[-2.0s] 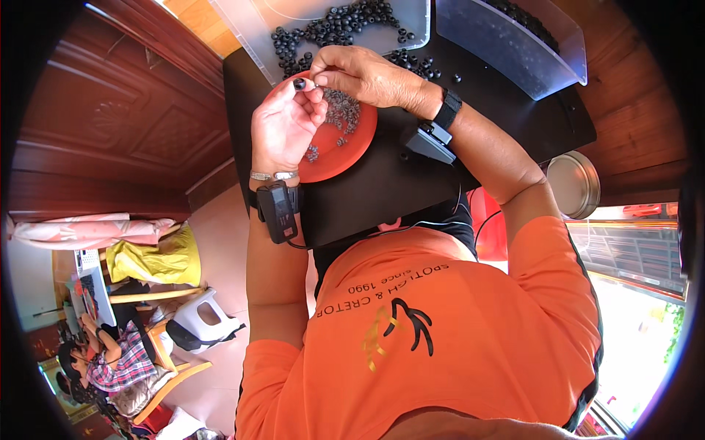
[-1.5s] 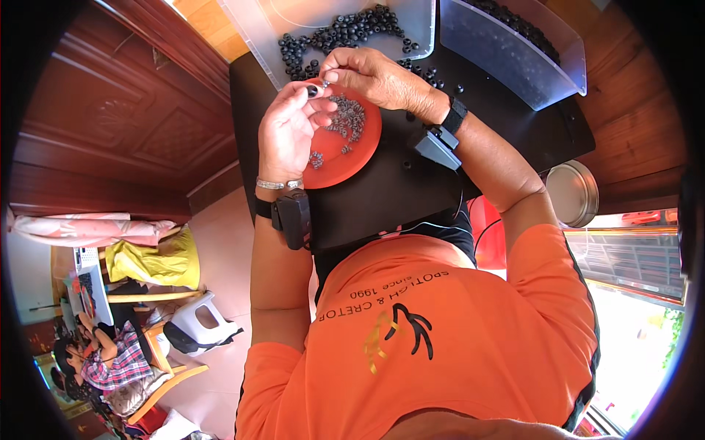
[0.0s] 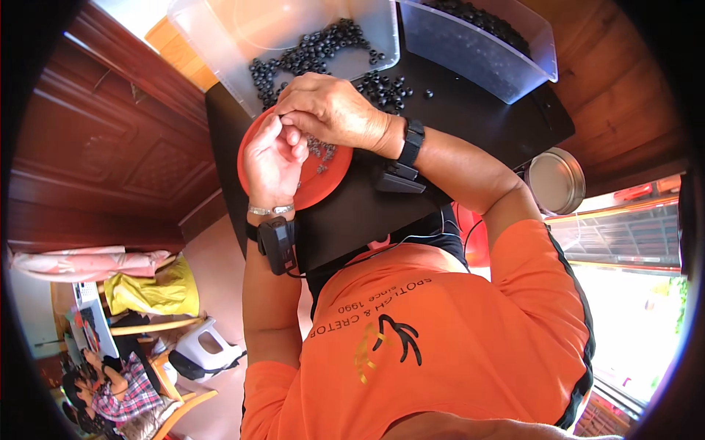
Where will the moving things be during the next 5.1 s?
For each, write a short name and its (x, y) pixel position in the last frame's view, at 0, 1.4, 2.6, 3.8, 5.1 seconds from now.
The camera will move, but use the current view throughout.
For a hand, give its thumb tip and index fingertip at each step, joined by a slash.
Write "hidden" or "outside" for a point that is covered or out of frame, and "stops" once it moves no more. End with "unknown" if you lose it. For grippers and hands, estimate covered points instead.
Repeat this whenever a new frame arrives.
small black plastic cap: hidden hidden hidden (301, 95) (287, 109)
right hand: (290, 121)/(282, 110) (355, 85)/(351, 82) (346, 86)/(346, 81) (308, 92)/(297, 91) (293, 120)/(276, 105)

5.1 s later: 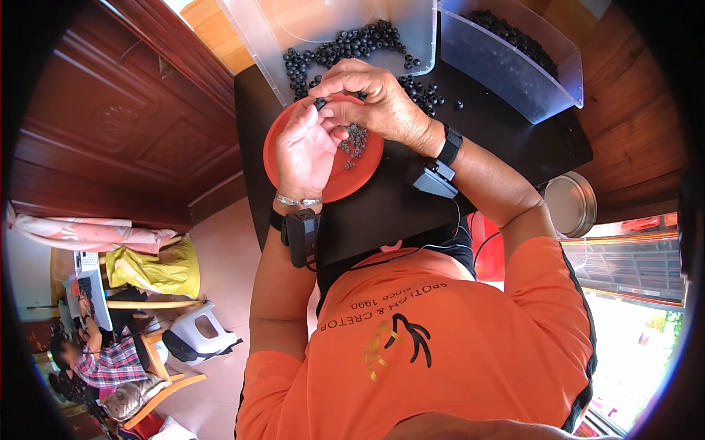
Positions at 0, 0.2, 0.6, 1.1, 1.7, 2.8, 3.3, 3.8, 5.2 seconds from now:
left hand: (307, 108)/(320, 94) (306, 109)/(318, 94) (309, 107)/(325, 96) (306, 107)/(321, 95) (303, 108)/(320, 97) (294, 104)/(316, 104) (292, 105)/(312, 105) (300, 106)/(321, 106) (279, 103)/(292, 105)
right hand: (329, 113)/(314, 96) (328, 108)/(315, 95) (328, 109)/(319, 94) (327, 118)/(317, 97) (325, 118)/(316, 102) (414, 41)/(413, 35) (374, 89)/(373, 83) (377, 98)/(375, 91) (389, 105)/(386, 97)

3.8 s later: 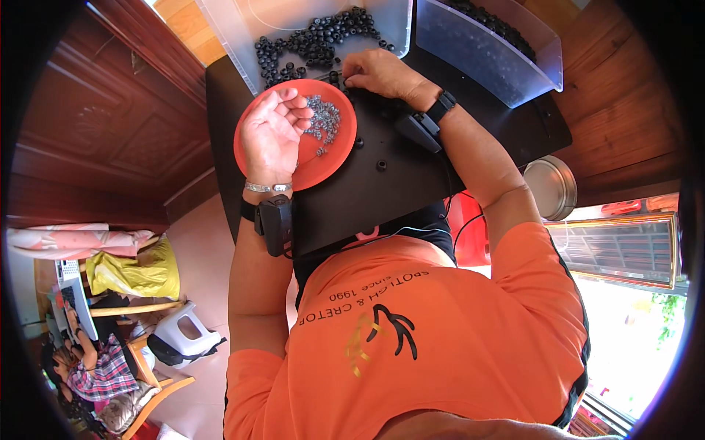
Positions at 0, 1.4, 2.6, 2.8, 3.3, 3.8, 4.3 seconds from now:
black plastic bead shell: hidden (261, 89) (203, 97) (218, 132) (278, 182) (272, 197) (276, 180)
left hand: (270, 93)/(292, 93) (248, 91)/(262, 93) (192, 107)/(212, 103) (203, 140)/(223, 135) (267, 186)/(283, 185) (261, 201)/(275, 199) (266, 186)/(281, 182)
right hand: (349, 84)/(348, 77) (362, 91)/(359, 83) (304, 109)/(294, 104) (295, 120)/(291, 116) (316, 113)/(311, 112) (307, 124)/(307, 118) (308, 122)/(304, 116)

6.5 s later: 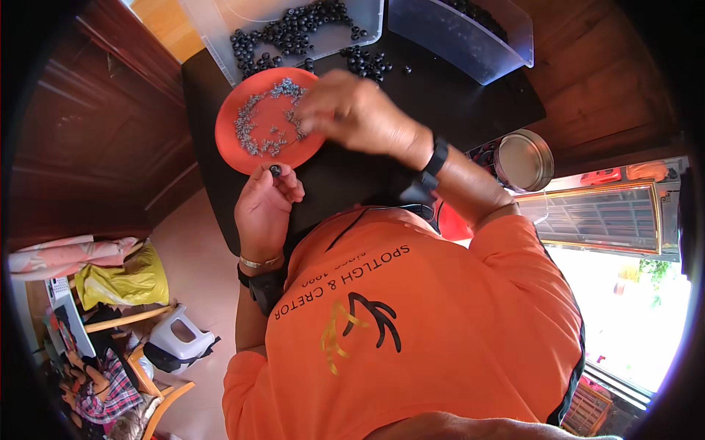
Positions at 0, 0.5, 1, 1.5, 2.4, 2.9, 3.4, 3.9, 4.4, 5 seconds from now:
black plastic bead shell: (275, 169) (271, 173) (279, 154) (286, 151) (299, 156) (295, 149) (296, 153) (296, 155) (298, 162) hidden
small silver metal insert: (275, 168) (271, 173) (279, 153) (287, 151) hidden hidden hidden hidden hidden hidden
small black plastic cap: hidden hidden (313, 106) (301, 123) (301, 151) (298, 147) (299, 150) (300, 154) hidden hidden
left hand: (264, 173)/(282, 170) (260, 177)/(279, 172) (265, 158)/(287, 153) (271, 155)/(295, 152) (279, 155)/(308, 143) (276, 147)/(301, 129) (281, 150)/(306, 134) (281, 160)/(300, 146) (283, 159)/(307, 137) (257, 159)/(285, 154)
right hand: (309, 127)/(306, 117) (335, 77)/(339, 70) (319, 103)/(300, 101) (308, 115)/(292, 122) (310, 141)/(293, 152) (298, 166)/(286, 140) (296, 163)/(289, 142) (305, 174)/(295, 145) (305, 162)/(297, 159) outside

